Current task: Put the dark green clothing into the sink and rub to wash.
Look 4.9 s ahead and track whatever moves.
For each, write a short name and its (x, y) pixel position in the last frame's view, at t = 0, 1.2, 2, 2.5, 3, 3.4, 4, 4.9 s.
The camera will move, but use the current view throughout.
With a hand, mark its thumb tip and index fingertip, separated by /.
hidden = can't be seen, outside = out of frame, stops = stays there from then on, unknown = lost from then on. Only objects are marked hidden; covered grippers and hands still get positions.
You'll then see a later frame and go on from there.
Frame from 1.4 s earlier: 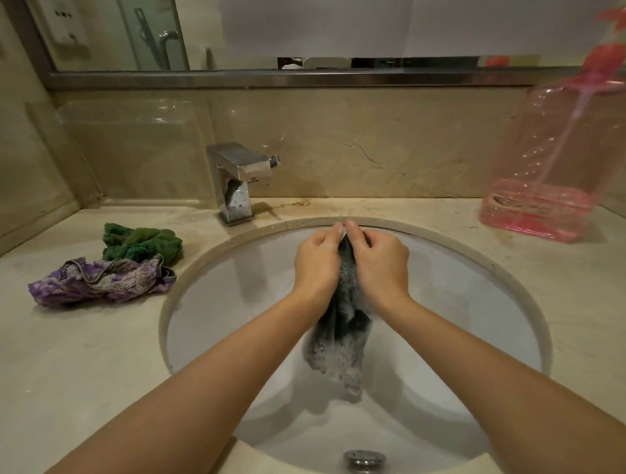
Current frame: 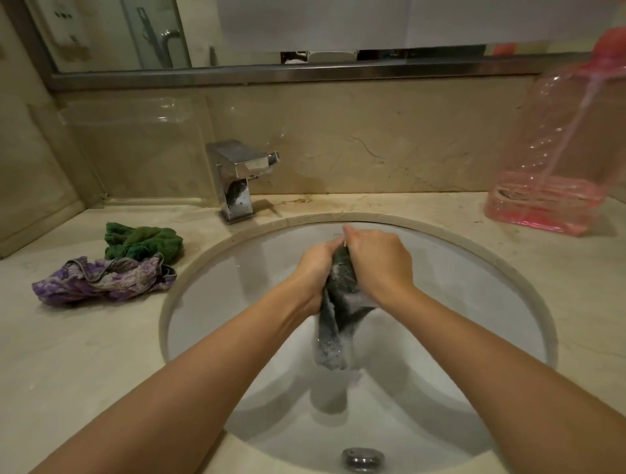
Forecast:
dark green cloth: (339, 303) (335, 270) (343, 309) (349, 315) (331, 323) (351, 282) (339, 273) (349, 252)
left hand: (348, 240)/(361, 258) (321, 218)/(327, 240) (345, 242)/(357, 252) (347, 255)/(355, 264) (347, 227)/(338, 246) (345, 234)/(367, 277) (338, 220)/(365, 250) (321, 236)/(324, 246)
right hand: (351, 224)/(348, 234) (363, 229)/(362, 229) (332, 223)/(327, 242) (348, 222)/(346, 243) (308, 239)/(315, 266) (387, 222)/(386, 248) (352, 226)/(338, 248) (371, 229)/(363, 237)

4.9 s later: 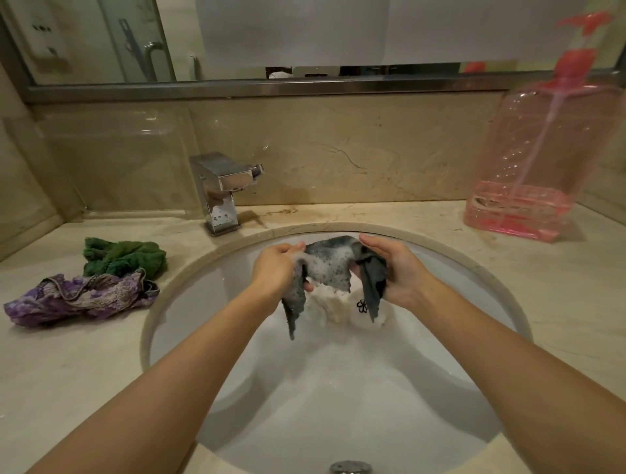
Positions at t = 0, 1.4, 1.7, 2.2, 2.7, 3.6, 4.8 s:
dark green cloth: (335, 262) (326, 292) (328, 293) (313, 323) (313, 331) (297, 295) (326, 274)
left hand: (306, 247)/(310, 257) (319, 253)/(336, 262) (327, 257)/(350, 272) (318, 264)/(325, 277) unknown
right hand: (355, 239)/(347, 247) (320, 248)/(323, 269) (325, 242)/(342, 270) (301, 260)/(306, 282) (286, 254)/(292, 273) (274, 279)/(284, 295) (336, 262)/(331, 265)

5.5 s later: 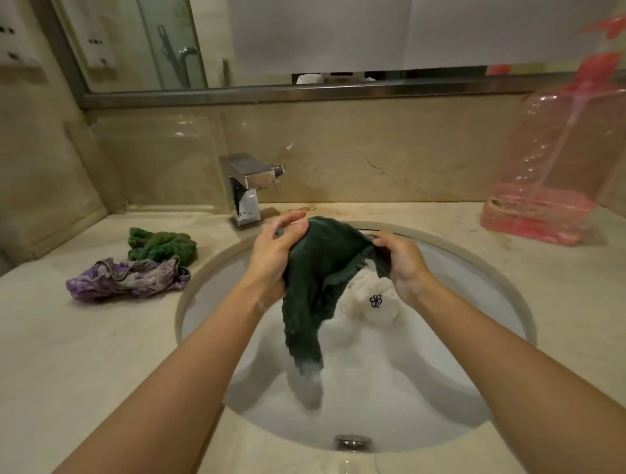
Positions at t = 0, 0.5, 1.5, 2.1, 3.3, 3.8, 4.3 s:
dark green cloth: (318, 266) (336, 274) (333, 273) (343, 348) (346, 327) (351, 314) (325, 284)
left hand: (309, 223)/(310, 214) (299, 226)/(306, 252) (311, 240)/(312, 251) (328, 248)/(345, 262) (343, 254)/(356, 267) (371, 263)/(347, 277) (306, 220)/(308, 226)
right hand: (374, 241)/(362, 243) (380, 225)/(371, 240) (381, 225)/(365, 236) (325, 236)/(318, 265) (350, 237)/(342, 261) (387, 229)/(381, 256) (343, 268)/(344, 285)

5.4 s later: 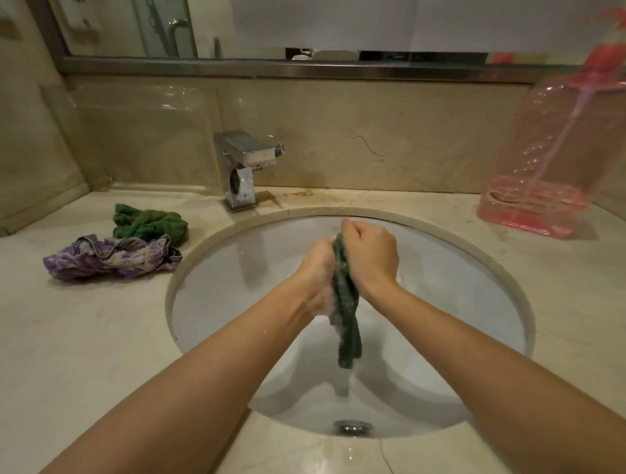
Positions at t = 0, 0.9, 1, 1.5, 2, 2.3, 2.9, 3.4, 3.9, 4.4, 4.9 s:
dark green cloth: (345, 298) (342, 284) (340, 282) (340, 255) (331, 266) (328, 293) (324, 295) (342, 283) (355, 271) (335, 267) (339, 264)
left hand: (361, 238)/(367, 244) (326, 223)/(347, 255) (328, 228)/(344, 255) (333, 223)/(342, 243) (343, 230)/(344, 249) (335, 239)/(340, 250) (323, 253)/(333, 252) (353, 250)/(364, 260) (335, 221)/(347, 252) (334, 217)/(332, 238) (335, 220)/(319, 236)
right hand: (342, 218)/(342, 254) (341, 242)/(345, 255) (352, 241)/(349, 253) (373, 213)/(347, 232) (328, 215)/(345, 241) (321, 235)/(334, 258) (317, 254)/(326, 259) (355, 231)/(363, 242) (387, 239)/(390, 240) (349, 264)/(338, 259) (349, 226)/(357, 242)

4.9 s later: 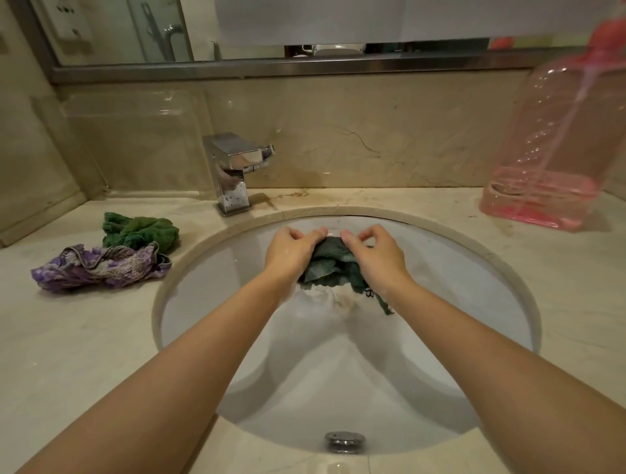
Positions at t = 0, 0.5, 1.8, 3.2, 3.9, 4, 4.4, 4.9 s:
dark green cloth: (334, 266) (338, 264) (325, 282) (340, 250) (350, 276) (352, 280) (355, 254) (334, 277)
left hand: (327, 220)/(312, 237) (335, 224)/(353, 237) (322, 237)/(338, 251) (291, 214)/(308, 222) (341, 239)/(340, 280) (346, 243)/(345, 289) (317, 240)/(292, 220) (324, 227)/(329, 237)
right hand: (342, 226)/(353, 242) (338, 209)/(336, 234) (321, 225)/(333, 258) (381, 207)/(367, 212) (402, 212)/(389, 212) (402, 214)/(388, 213) (391, 219)/(405, 200) (353, 234)/(358, 224)

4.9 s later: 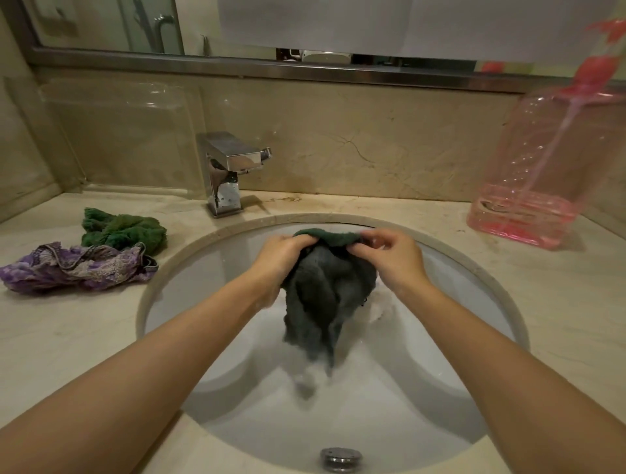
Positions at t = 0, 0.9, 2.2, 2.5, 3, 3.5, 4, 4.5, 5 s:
dark green cloth: (328, 285) (331, 285) (331, 290) (334, 267) (335, 230) (315, 255) (366, 256) (356, 301) (330, 293)
left hand: (319, 235)/(324, 245) (330, 217)/(336, 234) (330, 225)/(319, 253) (365, 294)/(346, 264) (328, 256)/(324, 245) (319, 220)/(332, 233) (303, 261)/(332, 213) (339, 284)/(378, 243) (327, 320)/(316, 315)
right hand: (348, 243)/(353, 233) (363, 202)/(358, 249) (344, 229)/(345, 242) (353, 210)/(348, 221) (383, 209)/(373, 216) (308, 279)/(313, 240) (360, 264)/(344, 258) (339, 307)/(332, 309) (329, 308)/(329, 287)

